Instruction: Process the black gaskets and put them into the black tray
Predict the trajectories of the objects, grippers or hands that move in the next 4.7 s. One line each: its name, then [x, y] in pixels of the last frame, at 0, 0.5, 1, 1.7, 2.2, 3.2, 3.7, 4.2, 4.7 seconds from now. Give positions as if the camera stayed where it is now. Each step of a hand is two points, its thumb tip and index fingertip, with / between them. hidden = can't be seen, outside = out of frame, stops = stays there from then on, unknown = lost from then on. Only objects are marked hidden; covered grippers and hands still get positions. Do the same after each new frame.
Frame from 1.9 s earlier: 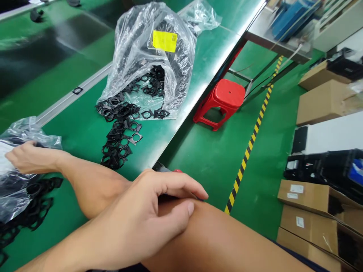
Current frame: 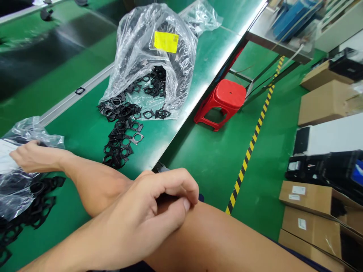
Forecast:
thin black gasket: hidden hidden hidden [42, 179] [46, 193] [30, 174] [27, 177] [35, 175] [37, 177]
black ring gasket frame: hidden hidden hidden [77, 158] [53, 168] [45, 166] [41, 170] [37, 174] [38, 176]
left hand: [185, 196]/[192, 204] outside/[117, 268] [102, 209]/[107, 215] [45, 192]/[49, 180] [44, 201]/[48, 195] [35, 174]/[36, 178] [32, 179]/[24, 172] [36, 179]/[38, 167] [31, 179]/[37, 175]

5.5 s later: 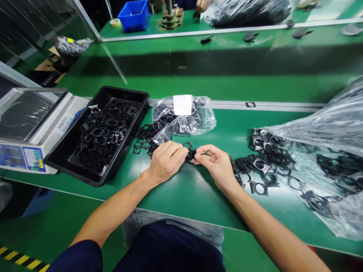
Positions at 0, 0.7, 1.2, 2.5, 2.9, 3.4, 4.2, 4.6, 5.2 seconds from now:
left hand: [185, 152]/[186, 153] [186, 153]/[187, 153] [189, 154]/[190, 150] [191, 157]/[194, 156] [191, 155]/[192, 153] [189, 156]/[189, 158] [191, 153]/[187, 150] [191, 151]/[188, 151] [192, 154]/[191, 156]
right hand: [193, 154]/[197, 152] [193, 156]/[196, 154] [193, 158]/[199, 155] [201, 150]/[203, 149] [198, 158]/[199, 159] [199, 158]/[199, 159] [194, 156]/[198, 156] [195, 156]/[200, 160] [196, 154]/[201, 159]

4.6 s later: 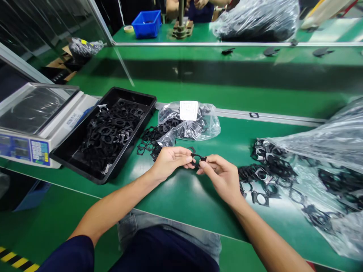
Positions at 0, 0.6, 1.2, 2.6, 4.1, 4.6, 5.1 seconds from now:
thin black gasket: [197, 160] [198, 162] [182, 168] [202, 155] [198, 163] [199, 161] [197, 159]
black ring gasket frame: [198, 160] [199, 162] [212, 152] [203, 156] [199, 163] [200, 161] [198, 159]
left hand: [196, 156]/[192, 156] [197, 159]/[195, 162] [190, 168]/[189, 166] [203, 155]/[196, 151] [198, 166]/[197, 162] [198, 161]/[195, 158] [194, 160]/[194, 157]
right hand: [199, 162]/[203, 166] [201, 159]/[204, 165] [215, 153]/[215, 153] [205, 160]/[204, 159] [201, 160]/[200, 161] [202, 161]/[202, 162] [201, 162]/[200, 159]

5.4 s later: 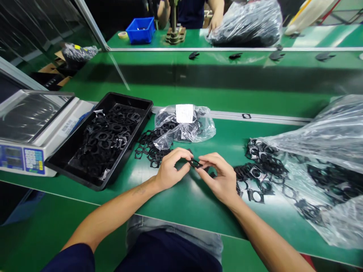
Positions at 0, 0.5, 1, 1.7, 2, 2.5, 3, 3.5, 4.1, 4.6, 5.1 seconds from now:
thin black gasket: [194, 162] [166, 143] hidden hidden hidden hidden hidden hidden hidden hidden hidden
black ring gasket frame: [195, 162] [166, 143] hidden hidden hidden hidden hidden hidden hidden hidden hidden
thin black gasket: hidden hidden hidden [190, 149] [195, 158] [198, 158] [197, 160] stops
black ring gasket frame: hidden [204, 165] [201, 159] [203, 154] [197, 159] [199, 158] [198, 160] stops
left hand: [189, 162]/[190, 161] [162, 140]/[165, 138] [104, 127]/[112, 122] [190, 154]/[193, 148] [192, 160]/[199, 153] [192, 163]/[197, 157] [191, 162]/[198, 157] [195, 165]/[198, 157] [191, 159]/[193, 158] [193, 160]/[193, 160] [192, 161]/[194, 162]
right hand: [196, 167]/[196, 159] [205, 159]/[203, 157] [203, 160]/[200, 162] [207, 153]/[202, 155] [200, 162]/[196, 158] [201, 157]/[201, 157] [201, 159]/[200, 159] [199, 162]/[201, 160] [201, 159]/[202, 162] [200, 164]/[200, 159] [202, 163]/[202, 163]

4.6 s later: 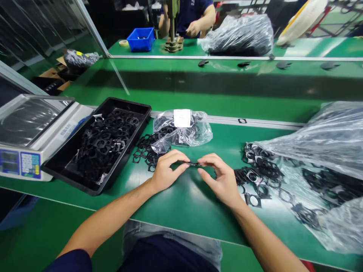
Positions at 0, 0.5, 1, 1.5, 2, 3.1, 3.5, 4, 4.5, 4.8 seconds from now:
right hand: [197, 168]/[197, 162] [198, 166]/[198, 167] [194, 165]/[197, 166] [196, 165]/[199, 166] [197, 163]/[198, 163] [194, 166]/[193, 167] [194, 167]/[194, 165] [193, 166]/[193, 173] [193, 166]/[193, 174] [194, 167]/[194, 165]

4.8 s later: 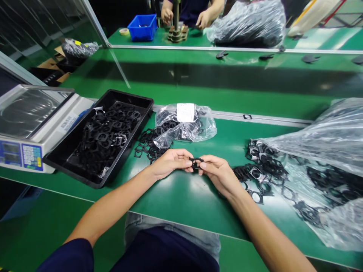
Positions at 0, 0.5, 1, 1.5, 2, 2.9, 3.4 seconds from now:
black ring gasket frame: hidden hidden hidden hidden [227, 153] [197, 161] [196, 162]
left hand: [195, 164]/[193, 161] [194, 161]/[194, 162] [189, 157]/[192, 155] [95, 118]/[100, 114] [161, 152]/[162, 152] [191, 157]/[191, 155] [192, 159]/[190, 157]
right hand: [199, 163]/[198, 161] [198, 162]/[197, 161] [195, 165]/[193, 161] [240, 176]/[234, 170] [232, 152]/[228, 149] [199, 164]/[201, 158] [197, 165]/[199, 160]

